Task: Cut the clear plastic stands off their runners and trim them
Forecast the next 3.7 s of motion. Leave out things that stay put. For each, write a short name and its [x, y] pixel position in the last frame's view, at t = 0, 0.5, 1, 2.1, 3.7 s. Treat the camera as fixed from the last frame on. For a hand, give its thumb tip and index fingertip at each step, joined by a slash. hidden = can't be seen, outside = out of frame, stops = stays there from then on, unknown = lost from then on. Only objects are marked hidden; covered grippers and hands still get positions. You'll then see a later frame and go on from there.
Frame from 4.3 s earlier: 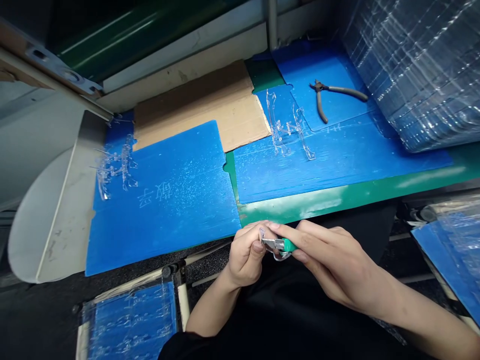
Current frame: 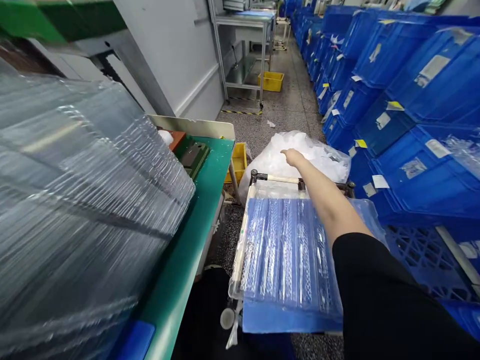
white foam sheet: [304, 157] [311, 166] [349, 211] outside [298, 243]

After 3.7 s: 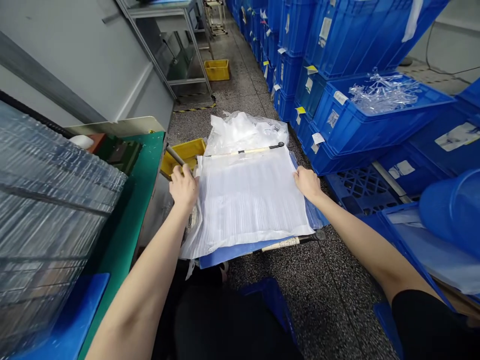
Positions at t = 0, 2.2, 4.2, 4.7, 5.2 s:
white foam sheet: [246, 202] outside stops
right hand: [293, 177]/[297, 173] [217, 124]/[219, 117] unknown

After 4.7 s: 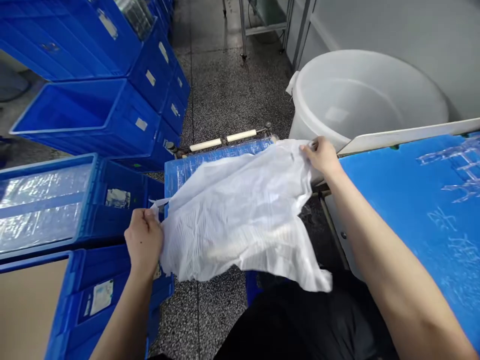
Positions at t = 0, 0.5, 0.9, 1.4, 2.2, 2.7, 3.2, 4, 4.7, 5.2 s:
white foam sheet: [240, 215] [217, 194] [224, 194] [224, 192] [233, 191] [234, 194] hidden hidden hidden hidden
left hand: [151, 213]/[156, 215] [157, 211]/[157, 211] [164, 209]/[158, 209] [168, 212]/[161, 212] [208, 195]/[206, 180] [212, 196]/[207, 175] unknown
right hand: [301, 146]/[312, 147] [260, 198]/[262, 200] [274, 174]/[273, 155] [300, 204]/[298, 189] [284, 163]/[288, 161] [284, 220]/[281, 202] unknown

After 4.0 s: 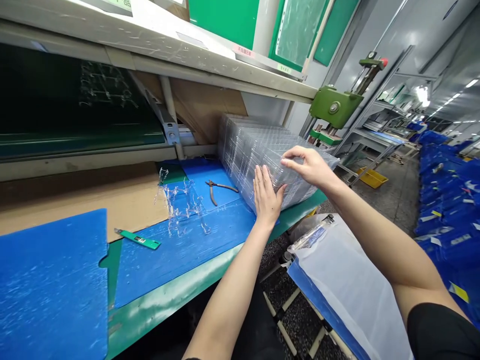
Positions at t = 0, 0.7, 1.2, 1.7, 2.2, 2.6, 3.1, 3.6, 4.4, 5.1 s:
clear plastic tray: [277, 140] [397, 196] outside [392, 290] [367, 289] [373, 291] [366, 284] stops
clear plastic tray: hidden hidden hidden hidden hidden hidden [313, 151] [292, 145] [286, 144] [296, 106]
left hand: [286, 185]/[264, 165] [294, 192]/[257, 159] [340, 219]/[357, 204] [316, 259]/[319, 261] [308, 268]/[311, 265] [309, 270]/[315, 264] [290, 189]/[263, 170] [291, 186]/[268, 167] [292, 186]/[272, 168] [293, 187]/[273, 167]

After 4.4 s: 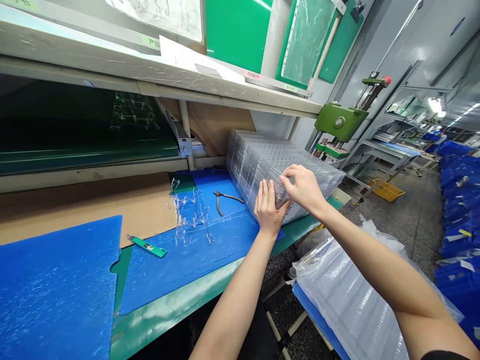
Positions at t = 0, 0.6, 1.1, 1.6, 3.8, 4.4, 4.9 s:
grey cutting pliers: [223, 199] [223, 199] [223, 199] [223, 199] [223, 199] [223, 199] [206, 229]
clear plastic tray: [285, 157] [295, 121] hidden hidden hidden hidden hidden
left hand: [291, 199]/[271, 180] [292, 200]/[272, 179] outside unknown
right hand: [281, 176]/[281, 183] [312, 71]/[314, 102] unknown

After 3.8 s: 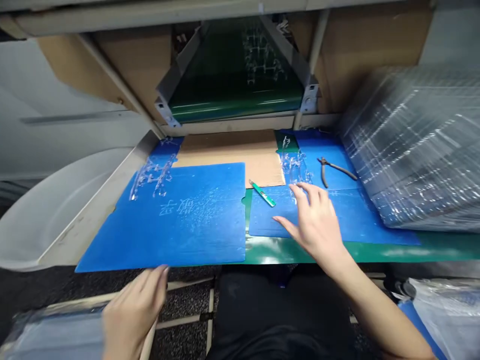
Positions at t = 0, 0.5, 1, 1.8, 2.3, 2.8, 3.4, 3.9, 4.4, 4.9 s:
grey cutting pliers: [331, 169] [331, 169] [312, 197] [267, 263] [268, 264] [269, 266] [267, 250] [299, 272] [335, 285] [305, 265]
clear plastic stand: hidden hidden [232, 196] [235, 225] [239, 228] [241, 234] [230, 208] [211, 205] stops
clear plastic stand: hidden hidden [269, 181] [287, 213] [293, 219] [298, 225] [293, 219] [293, 219] [292, 217] [286, 219]
clear plastic runner: hidden hidden [252, 197] [268, 226] [272, 232] [274, 236] [276, 217] [276, 217] [274, 212] [305, 222]
left hand: [171, 272]/[172, 269] [332, 195]/[343, 180] [223, 179]/[250, 183] [228, 207]/[254, 210] [232, 211]/[257, 216] [233, 214]/[260, 218] [234, 202]/[244, 197] [214, 196]/[199, 192] [291, 204]/[293, 213] [298, 222]/[283, 232]
right hand: [280, 211]/[290, 187] [338, 189]/[325, 185] unknown

